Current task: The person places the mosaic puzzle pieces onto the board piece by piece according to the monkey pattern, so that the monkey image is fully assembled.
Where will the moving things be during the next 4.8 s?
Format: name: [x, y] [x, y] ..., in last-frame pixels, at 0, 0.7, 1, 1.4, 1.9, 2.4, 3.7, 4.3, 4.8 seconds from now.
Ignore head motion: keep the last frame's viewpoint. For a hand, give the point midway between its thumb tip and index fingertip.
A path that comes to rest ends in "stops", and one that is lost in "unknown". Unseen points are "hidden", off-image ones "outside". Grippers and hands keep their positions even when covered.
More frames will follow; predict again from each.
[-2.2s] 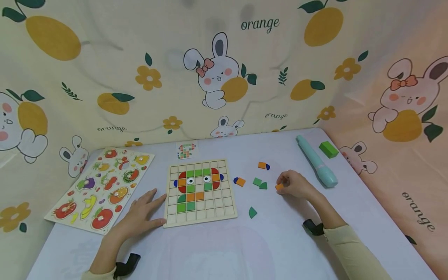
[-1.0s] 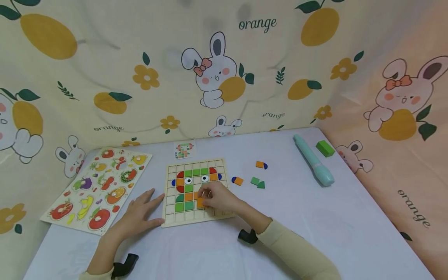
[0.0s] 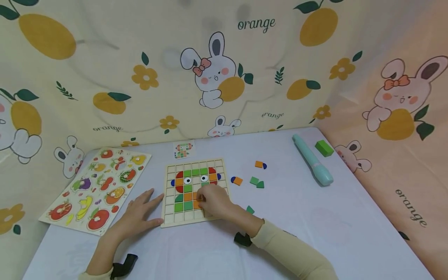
green quarter-circle tile: [251, 210] [250, 212] [249, 211] [251, 210] [251, 210] [250, 210] [225, 196] [207, 202] [206, 204]
right hand: [202, 202] [254, 213] [251, 213] [253, 214] [253, 214] [252, 210] [226, 196] [210, 199] [208, 203]

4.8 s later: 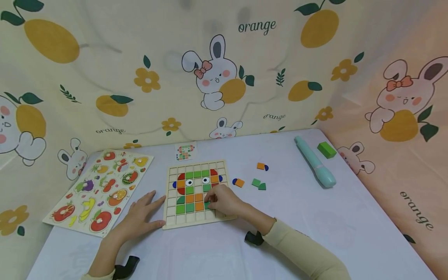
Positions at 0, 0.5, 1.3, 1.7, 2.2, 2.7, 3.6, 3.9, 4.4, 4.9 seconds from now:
green square tile: [256, 183] [256, 183] [256, 182] [256, 182] [242, 184] [193, 210] [190, 216] stops
right hand: [210, 205] [215, 197] [260, 182] [261, 183] [243, 185] [196, 211] [191, 218] [192, 218] [193, 220] [225, 180]

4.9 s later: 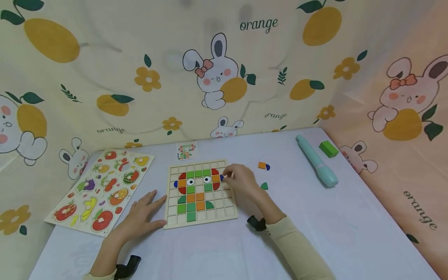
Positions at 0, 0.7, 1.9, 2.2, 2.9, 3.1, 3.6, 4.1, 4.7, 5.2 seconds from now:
orange square tile: [240, 182] [240, 182] [203, 212] [201, 214] stops
right hand: [227, 180] [244, 183] [206, 211] [203, 213] [203, 215] [204, 216] [207, 216] [252, 188] [266, 185] [267, 180]

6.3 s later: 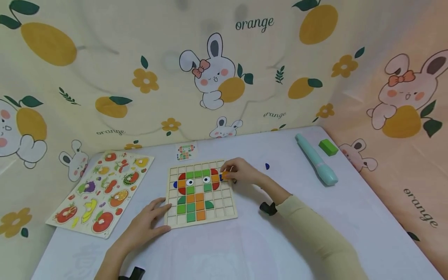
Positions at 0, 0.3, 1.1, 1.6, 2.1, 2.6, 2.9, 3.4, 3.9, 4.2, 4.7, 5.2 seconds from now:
orange square tile: [226, 176] [196, 201] [179, 216] [180, 216] [181, 217] [181, 219] [181, 219] [181, 219] [181, 219] [181, 219] [181, 219] hidden
green quarter-circle tile: [264, 186] [264, 186] [264, 186] [264, 186] [264, 186] [264, 186] [263, 183] [264, 183] [231, 186] [194, 200] [170, 219] [170, 221]
left hand: [178, 216] [178, 215] [176, 213] [176, 205] [177, 196] stops
right hand: [227, 175] [197, 200] [179, 221] [181, 222] [184, 220] [231, 192] [261, 185] [265, 186] [234, 187] [199, 201] [173, 217] [173, 220]

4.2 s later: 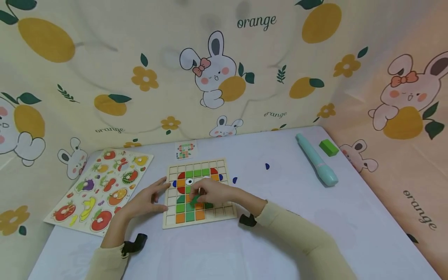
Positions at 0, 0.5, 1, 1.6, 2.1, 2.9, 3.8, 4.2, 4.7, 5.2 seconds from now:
green quarter-circle tile: [194, 200] [169, 218] [169, 221] [170, 222] [170, 222] [170, 221] [170, 220] [171, 218] [171, 219] [173, 222]
right hand: [199, 201] [172, 217] [172, 220] [174, 220] [174, 221] [175, 223] [171, 220] stops

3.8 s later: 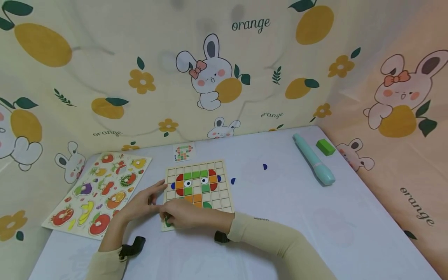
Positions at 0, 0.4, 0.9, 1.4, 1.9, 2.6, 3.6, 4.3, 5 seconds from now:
right hand: [170, 222] [170, 220] [169, 221] [170, 220] [174, 222] [178, 222] [182, 234] [192, 219] [235, 183]

